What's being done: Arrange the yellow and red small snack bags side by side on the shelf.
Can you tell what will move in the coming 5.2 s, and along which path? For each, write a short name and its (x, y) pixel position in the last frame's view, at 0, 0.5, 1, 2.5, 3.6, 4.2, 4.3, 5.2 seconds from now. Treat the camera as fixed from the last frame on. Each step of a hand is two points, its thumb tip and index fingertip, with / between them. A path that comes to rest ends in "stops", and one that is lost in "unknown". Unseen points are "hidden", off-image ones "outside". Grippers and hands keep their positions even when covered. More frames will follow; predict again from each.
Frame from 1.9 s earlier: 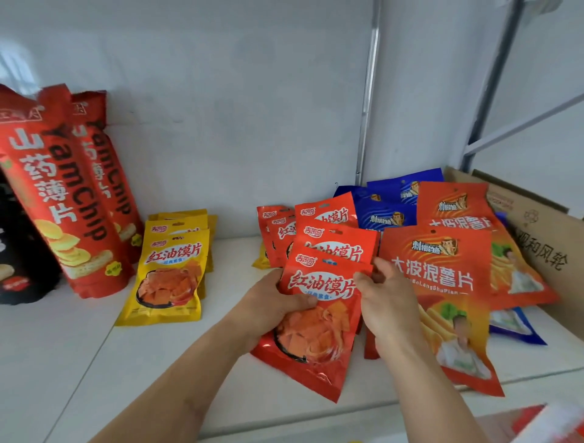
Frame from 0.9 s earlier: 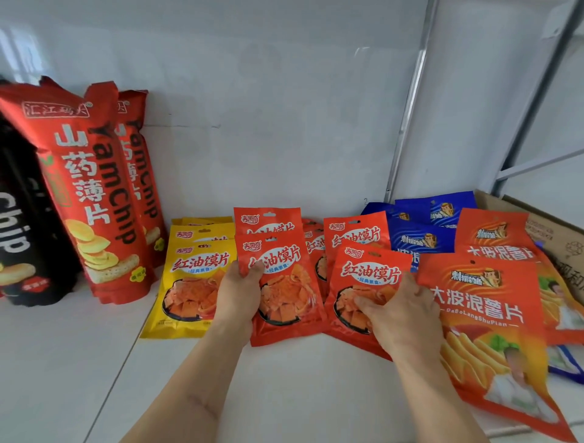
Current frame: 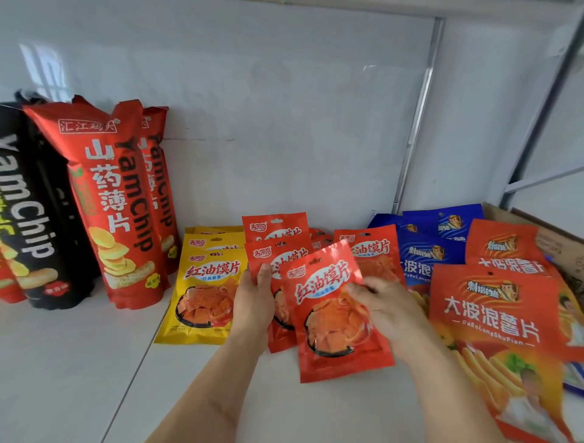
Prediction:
pair of small red snack bags: (276, 269) (280, 244) (269, 240) (250, 239) (248, 238) (254, 230) (251, 230) (248, 230)
small red snack bag: (334, 312) (306, 318) (298, 314) (260, 259) (256, 256) (268, 246) (265, 246) (261, 245)
small red snack bag: (372, 256) (372, 256) (365, 266) (295, 314) (269, 322) (272, 260) (268, 259) (263, 259)
small red snack bag: (322, 243) (322, 243) (322, 243) (336, 272) (317, 330) (305, 329) (309, 323) (303, 323)
small red snack bag: (318, 233) (318, 233) (318, 233) (318, 233) (318, 233) (318, 233) (318, 233) (340, 268)
left hand: (264, 257)/(267, 260) (278, 256)/(272, 258) (266, 264)/(261, 260) (257, 260)/(244, 255) (252, 255)/(241, 253) (279, 270)/(251, 252) (274, 270)/(249, 252) (266, 266)/(241, 249)
right hand: (344, 284)/(342, 289) (315, 289)/(317, 294) (356, 272)/(405, 257) (342, 261)/(361, 259) (312, 328)/(321, 301) (299, 318)/(312, 298) (310, 290)/(319, 284) (335, 268)/(363, 257)

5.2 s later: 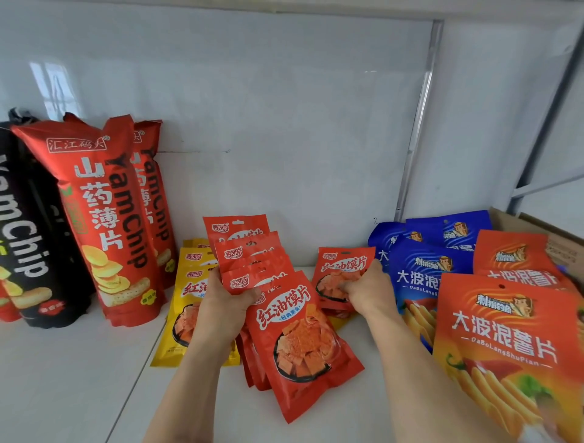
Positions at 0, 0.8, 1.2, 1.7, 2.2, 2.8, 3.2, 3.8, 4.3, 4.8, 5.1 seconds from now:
pair of small red snack bags: (245, 243) (240, 243) (248, 239) (252, 232) (260, 228) (250, 228) (256, 228) (274, 246) (268, 250) (272, 246) (272, 246)
small red snack bag: (257, 258) (252, 260) (258, 264) (265, 259) (266, 255) (255, 253) (262, 253) (282, 260) stops
small red snack bag: (258, 276) (255, 277) (263, 276) (270, 272) (272, 270) (261, 268) (268, 267) (286, 270) (285, 273) (290, 276) (290, 276)
small red snack bag: (301, 342) (282, 346) (277, 289) (281, 281) (278, 279) (266, 275) (272, 275) (292, 277) stops
small red snack bag: (340, 279) (342, 345) (313, 358) (311, 353) (302, 345) (295, 334) (300, 338) (298, 333) (292, 331) (290, 336) (290, 336)
small yellow snack bag: (339, 321) (339, 321) (339, 321) (339, 321) (339, 321) (341, 292) (346, 285) (354, 283) stops
blue wavy potato chip bag: (420, 290) (420, 290) (420, 290) (420, 290) (420, 290) (420, 290) (438, 276) (432, 279) stops
left hand: (263, 281)/(238, 263) (261, 280)/(236, 264) (260, 274)/(240, 264) (278, 283)/(259, 269) (279, 286)/(262, 268) (261, 279)/(247, 264) (269, 282)/(256, 266) (289, 296)/(285, 288) (282, 282)/(250, 276) (274, 279)/(239, 261) (274, 279)/(242, 260)
right hand: (336, 280)/(365, 268) (347, 325)/(342, 312) (315, 333)/(319, 333) (314, 325)/(316, 325) (306, 318)/(313, 319) (344, 283)/(368, 298) (360, 307)/(363, 297) (318, 309)/(314, 319) (315, 309)/(318, 310) (305, 311)/(310, 312) (298, 313)/(307, 311)

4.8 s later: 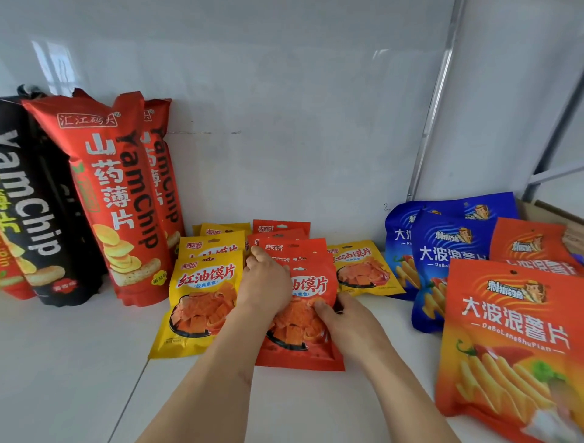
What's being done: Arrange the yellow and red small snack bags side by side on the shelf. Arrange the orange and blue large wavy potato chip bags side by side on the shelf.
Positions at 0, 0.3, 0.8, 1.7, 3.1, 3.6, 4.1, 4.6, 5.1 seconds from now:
small red snack bag: (300, 318) (300, 319) (301, 319) (302, 357) (295, 346) stops
small yellow snack bag: (362, 269) (362, 269) (356, 270) (357, 282) (208, 324) (194, 327) (190, 339) stops
orange wavy potato chip bag: (516, 347) (516, 347) (516, 347) (516, 347) (516, 347) (516, 347) (516, 347) (505, 348) (460, 319)
orange wavy potato chip bag: (534, 250) (534, 250) (534, 250) (534, 250) (534, 250) (534, 250) (534, 250) (534, 250) (532, 288)
left hand: (283, 262)/(248, 245) (284, 263)/(251, 243) (273, 266)/(266, 244) (329, 282)/(321, 281) (133, 343)/(133, 345) (152, 348)/(155, 350) (310, 348)/(302, 350) (470, 342)/(420, 317) (472, 315)/(432, 289)
right hand: (315, 294)/(320, 295) (308, 296)/(316, 295) (366, 257)/(380, 258) (347, 278)/(389, 267) (209, 326)/(243, 293) (207, 327)/(226, 318) (384, 346)/(394, 336) (575, 349)/outside (578, 291)/(574, 290)

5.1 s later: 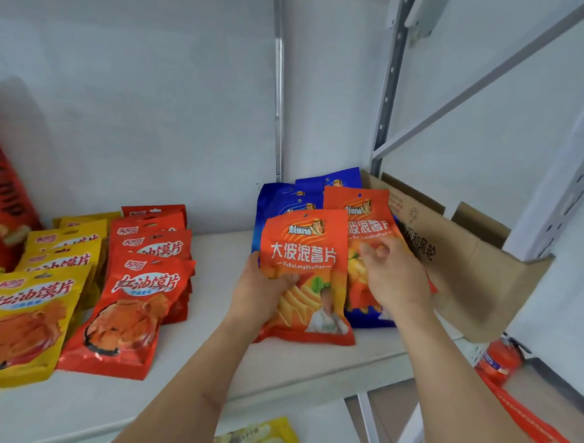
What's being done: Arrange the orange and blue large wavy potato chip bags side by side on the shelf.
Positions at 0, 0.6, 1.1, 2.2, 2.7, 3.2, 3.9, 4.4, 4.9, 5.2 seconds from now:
orange wavy potato chip bag: (304, 276) (279, 239) (258, 229) (207, 171) (194, 177) (218, 188) (231, 207) (238, 200) stops
orange wavy potato chip bag: (370, 245) (361, 257) (350, 238) (228, 252) (213, 255) (235, 256) (239, 265) (237, 259) (236, 258) (223, 255)
blue wavy potato chip bag: (370, 316) (370, 316) (370, 316) (370, 316) (370, 316) (370, 316) (370, 316) (370, 316) (370, 316) (368, 281)
blue wavy potato chip bag: (297, 203) (297, 203) (297, 203) (297, 203) (297, 203) (329, 218) (323, 221) stops
left hand: (298, 270)/(274, 253) (269, 237)/(268, 232) (239, 225)/(245, 224) (197, 216)/(199, 213) (179, 218)/(177, 214) (205, 224)/(204, 226) (206, 245)/(190, 211) (233, 237)/(224, 218) (228, 246)/(226, 238) (272, 237)/(264, 237)
right hand: (363, 239)/(371, 239) (352, 240)/(392, 234) (359, 213)/(362, 216) (250, 228)/(258, 240) (269, 228)/(265, 254) (283, 241)/(282, 250) (254, 253)/(268, 255) (246, 252)/(267, 255) (275, 235)/(276, 232) (365, 247)/(372, 241)

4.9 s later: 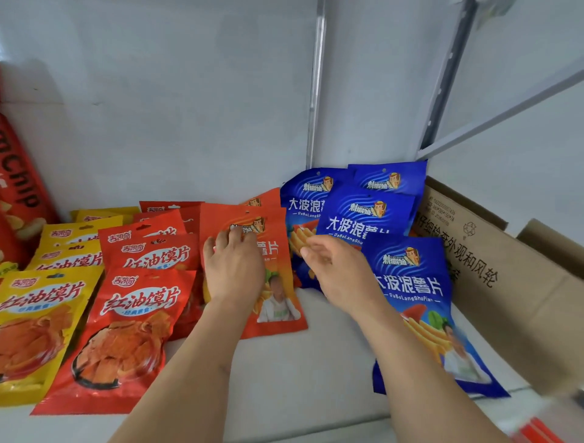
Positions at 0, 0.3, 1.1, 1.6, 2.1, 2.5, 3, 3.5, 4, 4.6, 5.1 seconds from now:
orange wavy potato chip bag: (258, 269) (239, 272) stops
blue wavy potato chip bag: (420, 311) (415, 313) (338, 249) (311, 237) (305, 232) (299, 231) (292, 231) (300, 185) (298, 170) (277, 166) (267, 163)
blue wavy potato chip bag: (360, 233) (360, 233) (393, 236) (372, 251) (372, 255) (395, 244) (382, 254) (334, 276) (326, 272) (306, 262) (300, 257)
blue wavy potato chip bag: (390, 181) (390, 181) (390, 181) (390, 181) (390, 181) (390, 181) (390, 181) (390, 181) (392, 222) (386, 230) (379, 233)
left hand: (250, 252)/(247, 242) (300, 247)/(291, 245) (313, 247)/(310, 237) (284, 228)/(282, 225) (277, 225)/(274, 225) (270, 222)/(266, 223) (267, 222)/(268, 221) (269, 215)/(293, 222) (294, 242)/(293, 235) (270, 230)/(270, 226) (259, 223)/(257, 221)
right hand: (304, 246)/(305, 242) (411, 268)/(418, 260) (401, 240)/(406, 241) (372, 248)/(385, 238) (387, 245)/(396, 256) (408, 233)/(412, 237) (393, 222)/(399, 236) (342, 239)/(357, 252) (372, 225)/(379, 232) (396, 235)/(398, 233) (400, 221)/(404, 223)

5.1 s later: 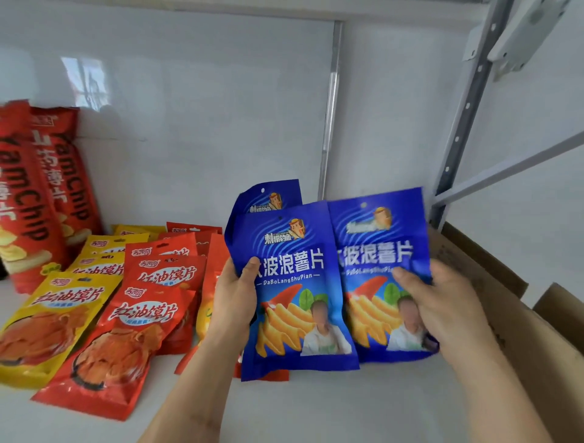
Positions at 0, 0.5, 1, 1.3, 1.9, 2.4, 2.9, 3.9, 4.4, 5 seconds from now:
blue wavy potato chip bag: (265, 199) (257, 201) (246, 202) (256, 198) (244, 199) (232, 197) (229, 195) (232, 193) (254, 195) (245, 194)
blue wavy potato chip bag: (292, 290) (287, 292) (275, 228) (283, 222) (275, 218) (262, 214) (259, 211) (264, 211) (280, 212) (278, 215)
blue wavy potato chip bag: (383, 276) (397, 271) (320, 327) (304, 321) (293, 309) (289, 300) (290, 293) (278, 228) (285, 230) (284, 231)
blue wavy potato chip bag: (346, 251) (346, 251) (346, 251) (346, 251) (346, 258) (339, 254) (408, 230) (319, 313) (318, 309) (324, 310)
left hand: (254, 253)/(255, 251) (249, 254)/(252, 251) (235, 248)/(241, 246) (236, 241)/(252, 246) (263, 265)/(258, 257) (250, 254)/(247, 252) (248, 251)/(243, 248) (240, 245)/(247, 247) (259, 242)/(260, 243) (268, 269)/(266, 256)
right hand: (393, 266)/(399, 270) (408, 265)/(422, 278) (330, 300)/(339, 302) (312, 296)/(322, 298) (345, 260)/(351, 283) (331, 268)/(333, 274) (419, 222)/(425, 235) (316, 277)/(330, 287) (311, 281)/(331, 299) (385, 257)/(405, 260)

